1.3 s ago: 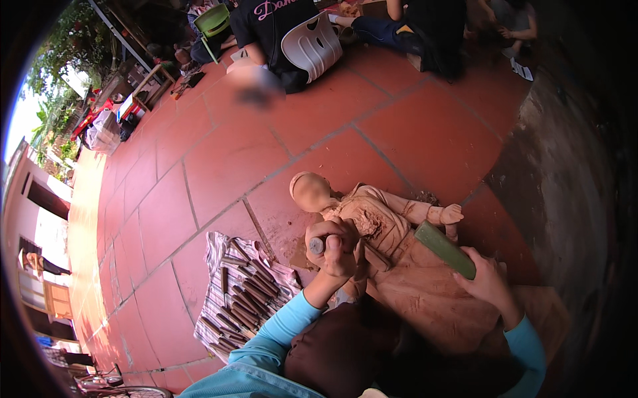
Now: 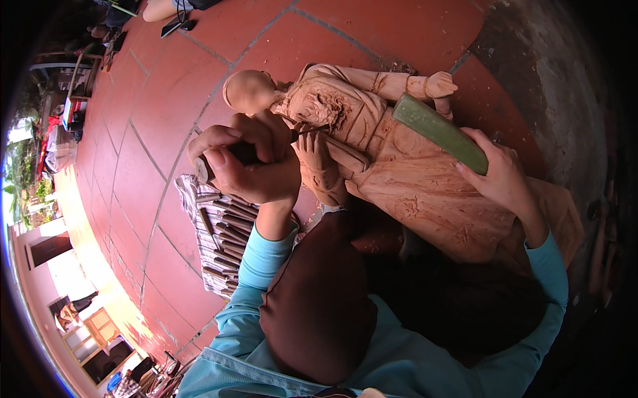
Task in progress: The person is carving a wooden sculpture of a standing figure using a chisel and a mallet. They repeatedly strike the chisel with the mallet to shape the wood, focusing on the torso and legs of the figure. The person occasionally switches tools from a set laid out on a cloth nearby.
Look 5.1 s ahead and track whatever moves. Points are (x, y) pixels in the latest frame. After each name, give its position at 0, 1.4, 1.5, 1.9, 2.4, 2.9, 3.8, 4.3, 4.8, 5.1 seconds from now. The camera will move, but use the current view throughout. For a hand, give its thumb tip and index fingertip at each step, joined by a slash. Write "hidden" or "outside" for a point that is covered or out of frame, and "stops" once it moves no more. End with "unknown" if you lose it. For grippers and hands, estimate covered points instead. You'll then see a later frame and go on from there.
wood-handled carving chisel: (271, 141) hidden hidden (355, 175) (354, 173) (351, 172) (357, 167) (343, 166) (333, 181) (340, 172)
green club-shaped mallet: (451, 141) (357, 189) (355, 194) (555, 217) (520, 268) (482, 298) (484, 282) (486, 300) (482, 275) (483, 282)
left hand: (198, 154)/(228, 133) (272, 180)/(292, 163) (279, 185)/(297, 168) (416, 247)/(368, 237) (424, 223)/(373, 229) (421, 223)/(369, 229) (429, 205)/(386, 216) (410, 207)/(372, 213) (392, 234)/(352, 233) (402, 220)/(360, 226)
right hand: (461, 165)/(462, 130) (382, 190)/(337, 128) (404, 177)/(371, 117) (515, 198)/(546, 156) (516, 192)/(529, 178) (504, 202)/(511, 205) (520, 182)/(511, 195) (519, 181)/(514, 197) (520, 176)/(518, 179) (519, 179)/(519, 182)

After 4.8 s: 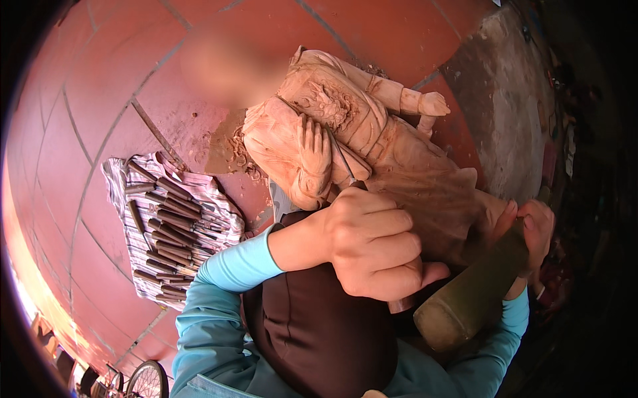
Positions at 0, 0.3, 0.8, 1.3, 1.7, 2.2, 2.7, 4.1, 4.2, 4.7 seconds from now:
wood-handled carving chisel: (362, 193) (367, 184) (349, 182) (339, 180) (357, 185) (353, 184) (346, 182) (355, 183) (354, 182) (356, 170)
green club-shaped mallet: (486, 278) (487, 282) (465, 286) (453, 279) (473, 300) (473, 310) (454, 282) (470, 310) (472, 311) (457, 281)
left hand: (431, 251)/(390, 252) (437, 238)/(393, 243) (409, 238)/(356, 240) (388, 232)/(342, 235) (413, 248)/(375, 248) (405, 246)/(376, 244) (391, 247)/(369, 241) (402, 242)/(374, 242) (402, 241)/(373, 241) (405, 210)/(381, 217)
right hand: (512, 203)/(526, 212) (509, 205)/(526, 213) (508, 218)/(517, 233) (510, 215)/(512, 231) (506, 214)/(521, 225) (504, 221)/(519, 240) (506, 221)/(503, 229) (503, 218)/(516, 234) (503, 217)/(518, 234) (505, 215)/(516, 212)

